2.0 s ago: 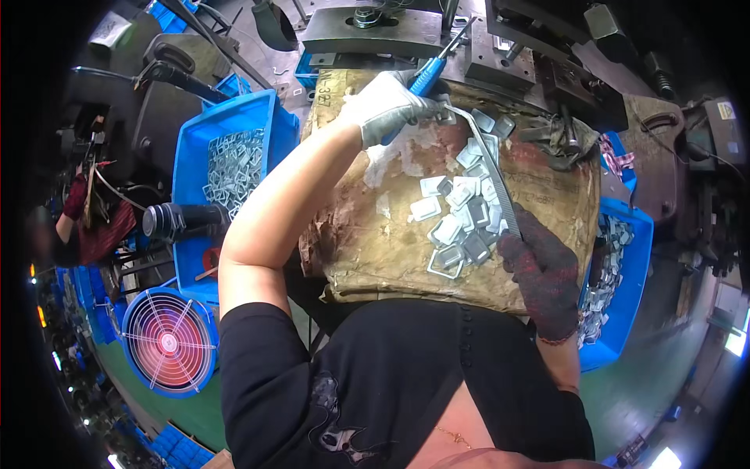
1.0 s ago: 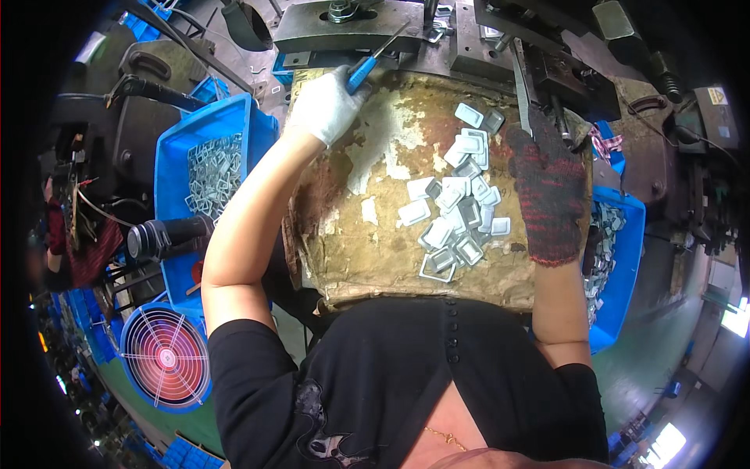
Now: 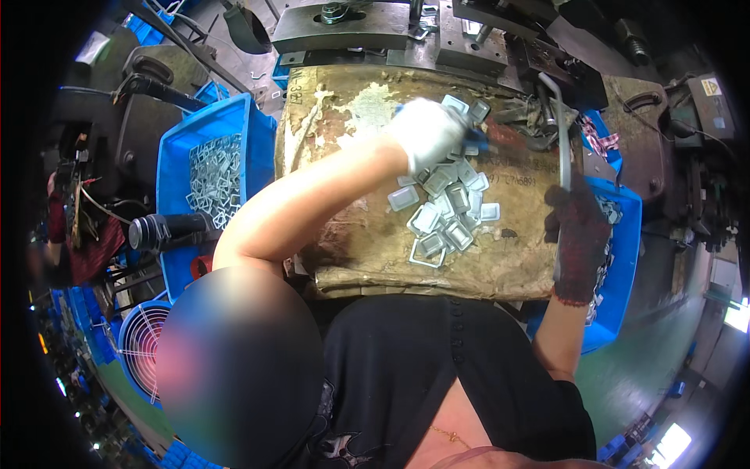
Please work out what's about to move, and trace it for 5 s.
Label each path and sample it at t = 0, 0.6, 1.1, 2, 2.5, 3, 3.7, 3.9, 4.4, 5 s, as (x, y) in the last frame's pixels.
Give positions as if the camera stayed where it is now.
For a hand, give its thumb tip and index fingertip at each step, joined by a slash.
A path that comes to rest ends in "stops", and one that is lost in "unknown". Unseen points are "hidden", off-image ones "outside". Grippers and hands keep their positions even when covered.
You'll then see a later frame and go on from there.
blue-handled tool: (471, 136) (381, 89) (402, 68) (389, 85) (467, 125) (433, 127) (298, 94) (378, 63) (435, 15) (402, 57)
long bent metal tweezers: (564, 143) (464, 174) (484, 167) (507, 85) (557, 105) (498, 170) (451, 194) (526, 170) (518, 147) (490, 136)
stamped metal piece: hidden (409, 104) (428, 101) (474, 29) (474, 29) hidden hidden hidden hidden hidden
stamped metal piece: (455, 106) (455, 106) (455, 106) (455, 106) hidden hidden hidden (400, 84) (413, 77) (429, 69)
left hand: (451, 127)/(462, 123) (414, 108)/(405, 111) (410, 99)/(405, 85) (386, 97)/(373, 84) (445, 110)/(468, 97) (418, 127)/(436, 106) (333, 104)/(332, 95) (388, 84)/(381, 82) (417, 34)/(411, 31) (429, 76)/(425, 79)
right hand: (558, 190)/(567, 170) (475, 234)/(482, 202) (498, 225)/(502, 195) (500, 125)/(512, 105) (549, 149)/(560, 129) (505, 226)/(507, 206) (473, 253)/(471, 218) (518, 236)/(527, 205) (519, 205)/(526, 176) (492, 201)/(498, 172)

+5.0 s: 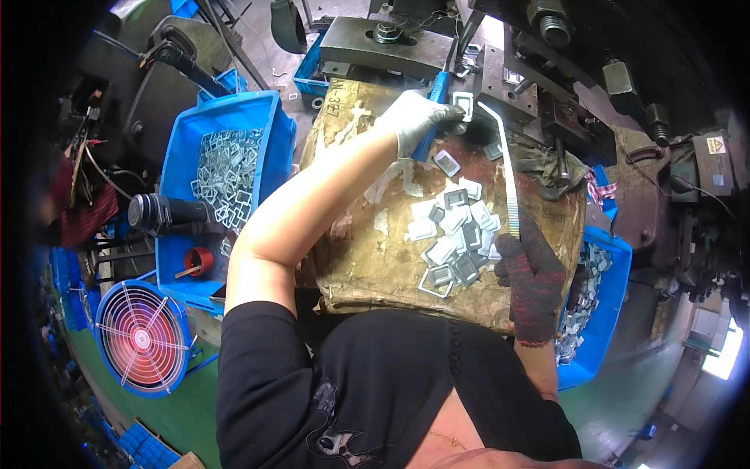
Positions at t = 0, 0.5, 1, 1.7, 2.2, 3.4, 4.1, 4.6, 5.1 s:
blue-handled tool: (439, 89) (440, 97) (445, 94) (466, 190) (440, 120) (429, 110) (466, 72) (438, 92) (496, 179)
long bent metal tweezers: (511, 182) (495, 188) (494, 200) (536, 134) (536, 129) (505, 198) (557, 155) (539, 133) (574, 172)
stamped metal piece: (463, 107) (449, 134) (447, 137) (515, 76) (513, 73) hidden hidden hidden hidden
stamped metal piece: (446, 163) (446, 163) (446, 163) (462, 160) hidden (473, 131) (517, 79) (514, 75) hidden
left hand: (462, 113)/(456, 114) (452, 131)/(451, 110) (457, 129)/(457, 109) (441, 173)/(460, 161) (442, 137)/(433, 118) (449, 131)/(440, 133) (456, 59)/(448, 60) (429, 101)/(416, 97) (482, 178)/(481, 162)
right hand: (504, 242)/(512, 216) (502, 252)/(509, 222) (509, 264)/(512, 234) (527, 178)/(538, 160) (534, 171)/(543, 151) (502, 261)/(511, 234) (551, 201)/(560, 180) (531, 175)/(539, 157) (564, 212)/(576, 193)

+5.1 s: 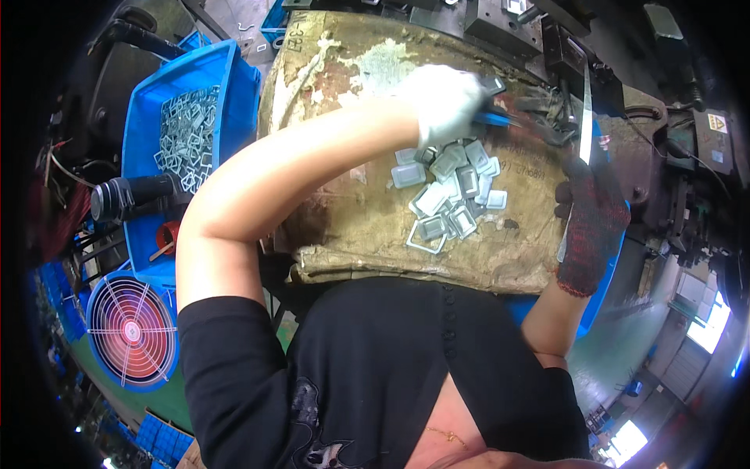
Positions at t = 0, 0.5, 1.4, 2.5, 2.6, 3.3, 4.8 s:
blue-handled tool: (493, 118) (494, 79) (369, 35) outside outside (373, 41) (424, 44)
long bent metal tweezers: (586, 117) (586, 160) (473, 136) (564, 106) (564, 101) (577, 111) (539, 155)
stamped metal piece: (492, 86) (469, 74) (410, 52) (552, 35) (551, 31) (516, 4) hidden
left hand: (476, 117)/(475, 99) (469, 84)/(463, 77) (411, 54)/(390, 46) outside outside (383, 57)/(367, 38) (425, 73)/(410, 61)
right hand: (575, 160)/(586, 141) (571, 212)/(580, 192) (487, 216)/(491, 182) (550, 164)/(559, 146) (550, 155)/(559, 138) (562, 167)/(572, 147) (531, 223)/(538, 197)

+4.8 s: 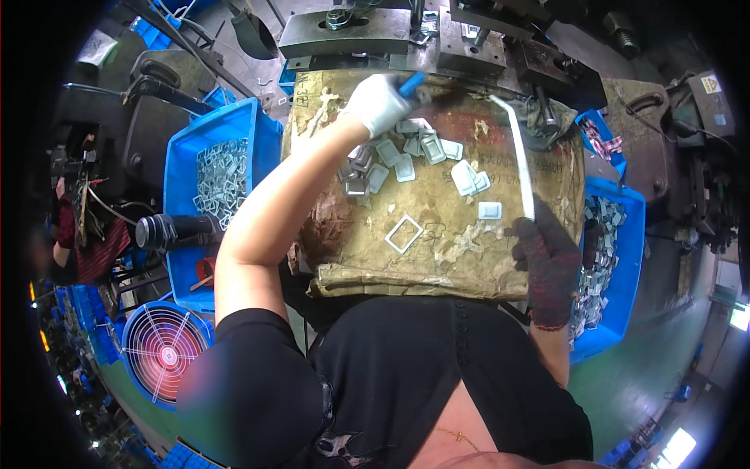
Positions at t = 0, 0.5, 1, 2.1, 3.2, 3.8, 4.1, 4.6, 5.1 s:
blue-handled tool: (411, 84) (406, 74) (414, 57) (372, 78) (378, 84) (430, 32) (387, 110) (348, 67) (368, 76)
long bent metal tweezers: (521, 162) (480, 153) (498, 156) (527, 115) (453, 171) (526, 105) (501, 85) (495, 126) (460, 143)
stamped metal piece: hidden (435, 86) (456, 95) (476, 32) hidden hidden hidden hidden hidden
stamped metal piece: hidden hidden hidden hidden (405, 119) (497, 46) (471, 30) hidden hidden
stamped metal piece: hidden hidden hidden hidden hidden (372, 114) (373, 102) (374, 80) (392, 88)
left hand: (417, 110)/(403, 101) (433, 97)/(429, 99) (413, 76)/(396, 72) (390, 105)/(379, 101) (393, 112)/(391, 99) (412, 44)/(408, 42) (370, 121)/(370, 104) (378, 86)/(371, 88) (398, 91)/(399, 96)
right hand: (524, 225)/(530, 202) (491, 222)/(497, 193) (511, 223)/(512, 195) (525, 174)/(536, 154) (479, 235)/(480, 203) (526, 157)/(532, 139) (496, 122)/(503, 106) (504, 190)/(514, 167) (471, 213)/(477, 182)

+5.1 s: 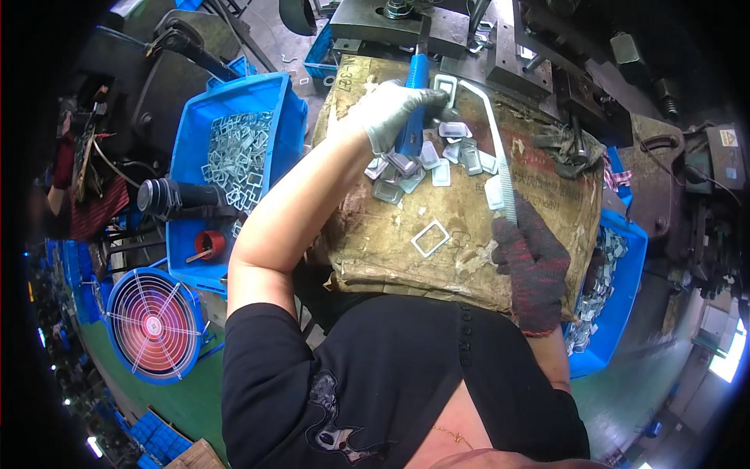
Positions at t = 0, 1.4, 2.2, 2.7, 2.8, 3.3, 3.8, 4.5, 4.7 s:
blue-handled tool: (418, 73) (462, 137) (421, 62) (452, 57) (472, 48) (463, 79) (432, 72) (430, 80) (441, 70)
long bent metal tweezers: (500, 158) (552, 108) (498, 159) (547, 158) (562, 156) (560, 113) (566, 139) (525, 165) (544, 163)
stamped metal piece: (444, 90) (529, 51) hidden hidden hidden hidden hidden hidden hidden
stamped metal piece: hidden hidden (449, 81) (521, 91) (539, 88) (527, 51) (527, 51) hidden hidden
stamped metal piece: hidden hidden (441, 120) (441, 120) (441, 120) (441, 120) (448, 95) (497, 93) (521, 94)
left hand: (447, 94)/(444, 99) (440, 139)/(456, 121) (451, 86)/(444, 94) (449, 75)/(430, 71) (448, 53)/(443, 53) (458, 94)/(457, 74) (446, 95)/(434, 90) (442, 99)/(420, 105) (432, 89)/(418, 74)
right hand: (502, 228)/(509, 199) (544, 149)/(550, 131) (504, 225)/(510, 196) (545, 216)/(551, 194) (557, 208)/(560, 194) (554, 152)/(557, 136) (560, 194)/(567, 176) (525, 223)/(533, 197) (541, 218)/(549, 196)

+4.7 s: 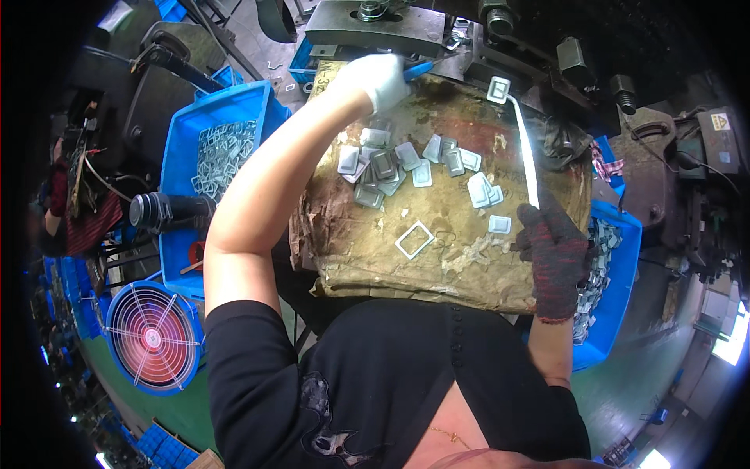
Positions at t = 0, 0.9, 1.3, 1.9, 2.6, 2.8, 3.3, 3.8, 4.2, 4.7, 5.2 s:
blue-handled tool: (418, 70) (402, 78) (462, 174) (409, 73) (472, 38) (450, 47) (425, 100) (420, 77) (415, 68) (465, 46) (440, 136)
long bent metal tweezers: (527, 157) (541, 103) (578, 152) (482, 164) (557, 118) (550, 105) (577, 119) (496, 164) (483, 172) (546, 151) (523, 108)
stamped metal piece: (498, 89) (504, 44) (504, 44) hidden hidden hidden hidden hidden hidden hidden hidden
stamped metal piece: hidden hidden hidden (436, 95) (505, 46) hidden hidden hidden hidden hidden hidden
stamped metal piece: hidden hidden hidden hidden hidden hidden hidden (445, 90) (439, 97) (519, 80) (504, 44)
left hand: (410, 89)/(396, 75) (405, 93)/(394, 82) (442, 163)/(458, 156) (442, 100)/(432, 105) (441, 51)/(428, 57) (439, 59)/(433, 55) (440, 110)/(423, 111) (445, 101)/(441, 107) (437, 89)/(429, 83) (435, 48)/(432, 49) (422, 136)/(446, 124)
right hand: (527, 213)/(534, 191) (539, 145)/(540, 127) (572, 205)/(581, 185) (494, 232)/(499, 205) (562, 167)/(564, 151) (555, 143)/(552, 128) (571, 158)/(573, 139) (503, 230)/(509, 202) (498, 238)/(501, 212) (540, 206)/(549, 184) (512, 148)/(525, 130)

